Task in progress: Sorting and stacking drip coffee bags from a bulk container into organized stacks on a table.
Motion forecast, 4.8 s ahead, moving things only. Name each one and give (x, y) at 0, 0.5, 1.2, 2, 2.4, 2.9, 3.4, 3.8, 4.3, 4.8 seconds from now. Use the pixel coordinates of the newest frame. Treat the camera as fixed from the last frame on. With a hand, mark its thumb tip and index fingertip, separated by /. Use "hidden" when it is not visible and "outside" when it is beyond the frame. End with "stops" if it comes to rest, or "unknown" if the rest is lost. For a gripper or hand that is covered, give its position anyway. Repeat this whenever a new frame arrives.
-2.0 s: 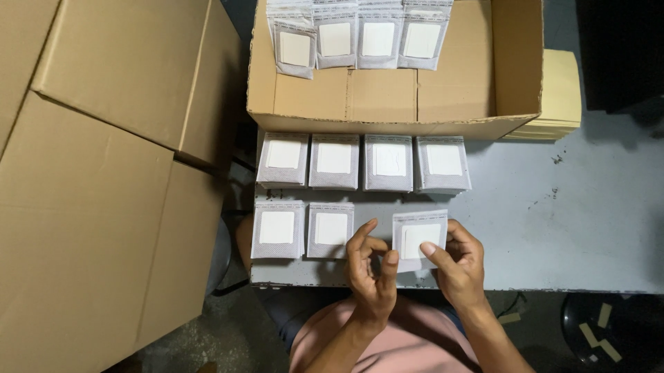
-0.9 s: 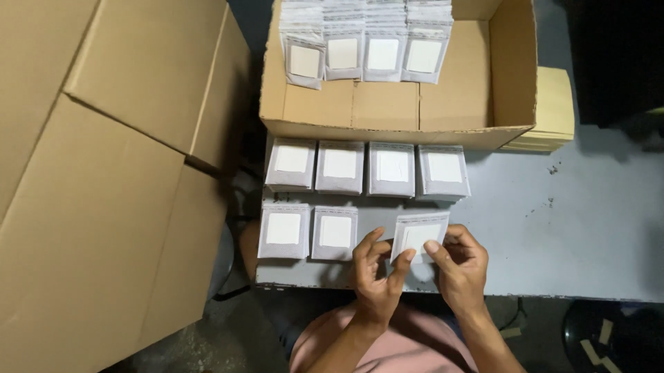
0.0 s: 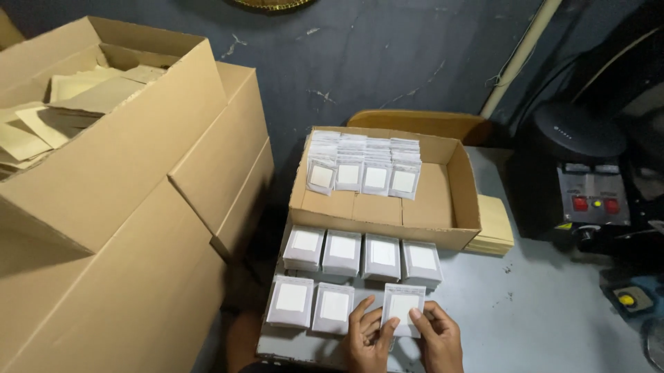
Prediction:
white drip coffee bag: (403, 309) (405, 311) (359, 309) (336, 304) stops
left hand: (397, 320)/(372, 298) (392, 320)/(373, 302) (329, 348)/(322, 334) (325, 345)/(314, 323) (325, 343)/(315, 322) (328, 341)/(319, 321) (311, 299)/(307, 279) (319, 190)/(324, 181) (313, 182)/(321, 174) (307, 175)/(315, 165)
right hand: (413, 311)/(409, 310) (415, 312)/(415, 317) (370, 316)/(372, 294) (344, 310)/(356, 291) (343, 310)/(353, 292) (359, 308)/(363, 302) (412, 272)/(410, 265) (374, 201)/(374, 193) (340, 174)/(342, 172) (329, 165)/(330, 164)

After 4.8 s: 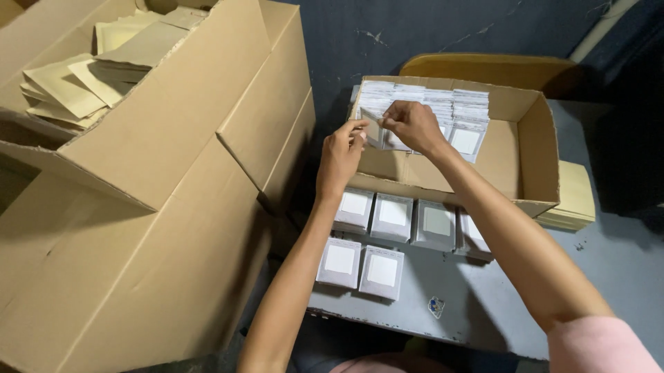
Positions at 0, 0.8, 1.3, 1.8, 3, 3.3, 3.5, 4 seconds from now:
white drip coffee bag: (370, 127) (441, 250) (433, 281) (431, 301) (442, 298) (433, 309) (439, 306) (428, 301)
left hand: (361, 135)/(369, 124) (436, 252)/(426, 264) (432, 300)/(408, 275) (422, 291)/(418, 286) (428, 300)/(401, 270) (418, 289)/(406, 268) (435, 304)/(417, 272) (414, 293)/(396, 269)
right hand: (382, 123)/(382, 122) (442, 269)/(444, 257) (449, 293)/(453, 281) (444, 299)/(443, 278) (450, 288)/(456, 286) (439, 294)/(436, 292) (441, 292)/(444, 287) (446, 287)/(436, 278)

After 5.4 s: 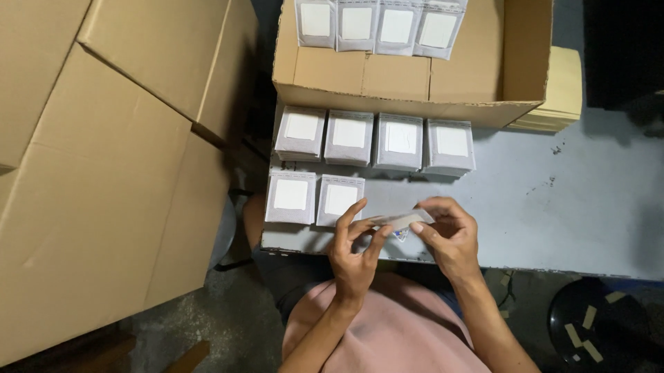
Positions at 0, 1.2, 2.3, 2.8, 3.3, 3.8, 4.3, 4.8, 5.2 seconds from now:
white drip coffee bag: (400, 221) (389, 220) (394, 221) (361, 203) (342, 202) stops
left hand: (391, 227)/(365, 199) (374, 222)/(346, 195) (387, 245)/(357, 213) (303, 237)/(292, 231) (278, 214)/(267, 205) (279, 213)/(270, 206) (280, 216)/(272, 207) (273, 220)/(269, 216) (267, 219)/(251, 209)
right hand: (413, 224)/(423, 206) (415, 219)/(424, 191) (411, 224)/(425, 205) (371, 214)/(383, 202) (344, 213)/(356, 199) (345, 213)/(358, 202) (345, 215)/(358, 205) (370, 207)/(375, 209) (337, 241)/(345, 213)

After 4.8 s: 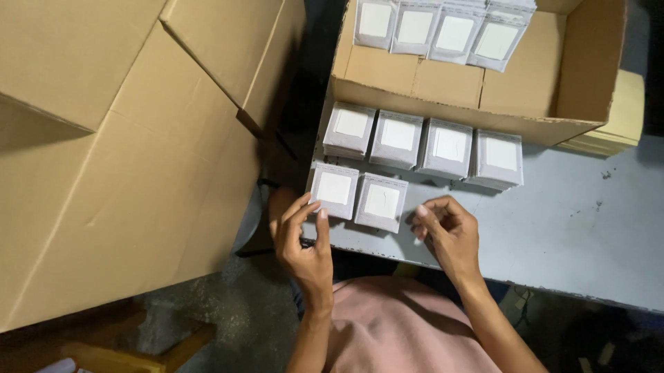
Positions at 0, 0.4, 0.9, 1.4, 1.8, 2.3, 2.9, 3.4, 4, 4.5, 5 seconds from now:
white drip coffee bag: (494, 42) (494, 42) (494, 42) (494, 42) (494, 42) (494, 42) (511, 43) (501, 110) (464, 214) (475, 227) (478, 225)
left hand: (324, 209)/(322, 205) (317, 208)/(303, 197) (327, 202)/(310, 189) (324, 203)/(309, 189) (314, 137)/(306, 111) (449, 108)/(443, 86) (478, 95)/(451, 82) (487, 127)/(463, 92) (457, 226)/(442, 209) (466, 218)/(462, 211) (478, 225)/(465, 217)
right hand: (416, 208)/(419, 211) (381, 238)/(394, 211) (368, 228)/(365, 212) (369, 236)/(374, 208) (467, 177)/(472, 163) (512, 56)/(533, 56) (529, 47)/(537, 37) (527, 118)/(528, 106) (471, 216)/(471, 212) (485, 216)/(483, 214) (491, 211)/(484, 209)

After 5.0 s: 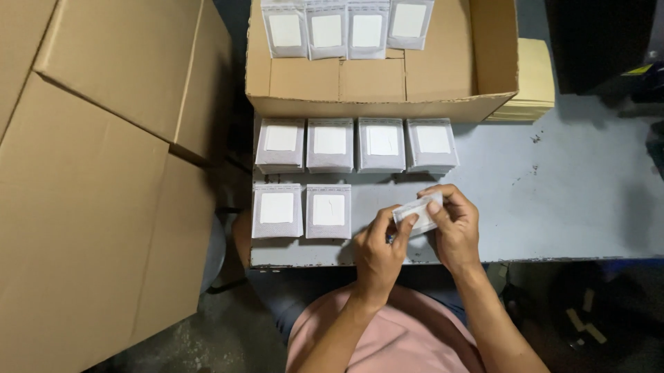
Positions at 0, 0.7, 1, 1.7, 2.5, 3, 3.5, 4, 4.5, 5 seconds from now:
white drip coffee bag: (418, 216) (431, 193) (425, 202) (417, 197) (419, 231) (423, 206) (416, 201) (415, 210) (398, 214) (390, 212)
left hand: (416, 217)/(404, 211) (421, 218)/(402, 201) (417, 219)/(408, 211) (414, 215)/(406, 219) (409, 223)/(391, 192) (411, 218)/(369, 186) (416, 220)/(378, 186) (411, 230)/(376, 191) (385, 237)/(360, 204) (369, 239)/(345, 207)
right hand: (427, 199)/(422, 198) (431, 197)/(453, 168) (429, 212)/(443, 192) (434, 212)/(446, 190) (442, 219)/(447, 188) (442, 215)/(446, 201) (443, 212)/(455, 196) (435, 218)/(439, 197) (416, 224)/(429, 207) (401, 218)/(418, 202)

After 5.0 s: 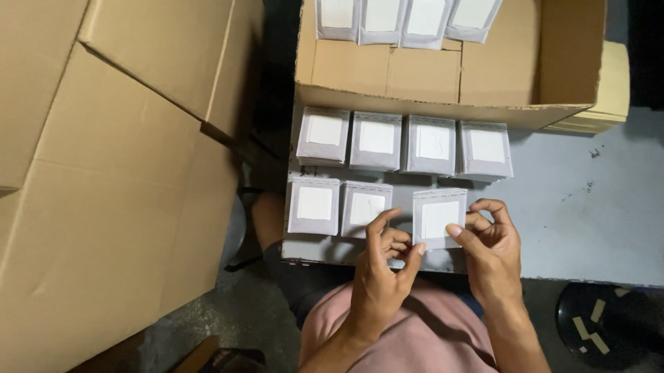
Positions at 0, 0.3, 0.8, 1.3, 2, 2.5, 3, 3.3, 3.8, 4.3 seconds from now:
white drip coffee bag: (440, 219) (416, 215) (369, 210) stops
white drip coffee bag: (473, 13) (473, 13) (473, 13) (473, 13) (473, 13) (473, 13) (473, 13) (473, 13) (476, 7) outside
left hand: (422, 248)/(398, 212) (383, 250)/(372, 228) (307, 224)/(298, 213) (301, 222)/(297, 211) (324, 225)/(319, 211) (365, 194)/(358, 164) (374, 46)/(374, 15) (398, 42)/(387, 5) (461, 52)/(451, 28) (500, 65)/(489, 14)
right hand: (453, 227)/(472, 211) (434, 223)/(452, 216) (384, 222)/(396, 212) (378, 225)/(392, 209) (422, 208)/(426, 206) (496, 179)/(498, 173) (553, 41)/(554, 21) (523, 12)/(536, 0) (504, 9)/(520, 4) outside

